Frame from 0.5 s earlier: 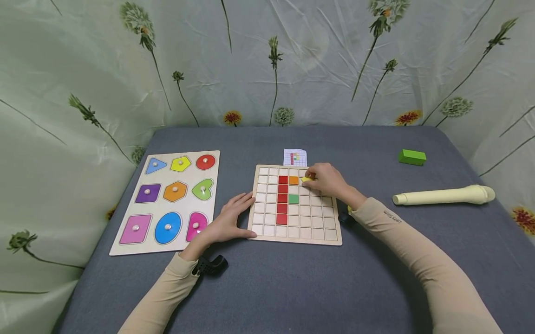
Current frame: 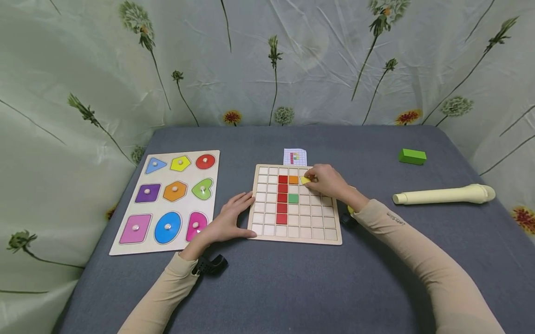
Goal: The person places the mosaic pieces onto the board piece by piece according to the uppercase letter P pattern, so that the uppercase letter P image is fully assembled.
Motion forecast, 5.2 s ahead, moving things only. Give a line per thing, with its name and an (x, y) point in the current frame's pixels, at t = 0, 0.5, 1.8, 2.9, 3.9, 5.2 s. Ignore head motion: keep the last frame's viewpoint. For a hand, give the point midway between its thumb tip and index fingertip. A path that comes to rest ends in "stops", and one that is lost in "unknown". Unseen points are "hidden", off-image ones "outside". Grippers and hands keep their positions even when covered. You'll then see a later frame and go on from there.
yellow square mosaic tile: hidden hidden (347, 190) (348, 190) (338, 188) (316, 189)
right hand: (302, 182) (304, 181) (342, 183) (348, 191) (337, 189) (315, 190)

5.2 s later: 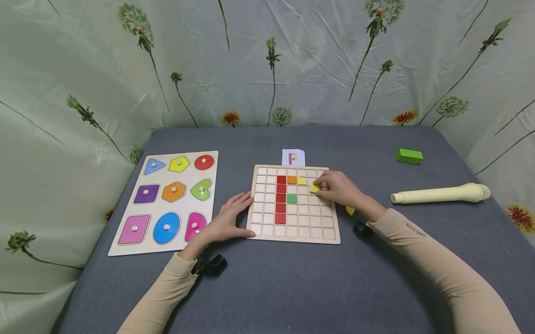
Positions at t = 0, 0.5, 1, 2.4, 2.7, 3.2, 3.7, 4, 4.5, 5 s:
yellow square mosaic tile: (314, 188) (308, 189) (305, 189) stops
right hand: (313, 190) (307, 191) (303, 191) (329, 197) (336, 200) (344, 209) (345, 209) (346, 212) (346, 212) (343, 207)

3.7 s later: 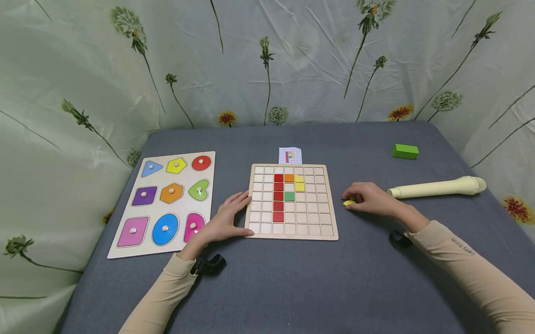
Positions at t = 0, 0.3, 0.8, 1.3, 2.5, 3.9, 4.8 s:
yellow quarter-circle mosaic tile: (349, 203) (349, 207) (346, 206) (344, 202) (315, 197) (301, 198) (299, 196)
right hand: (342, 205) (343, 208) (342, 209) (340, 204) (312, 200) (302, 205) (300, 199)

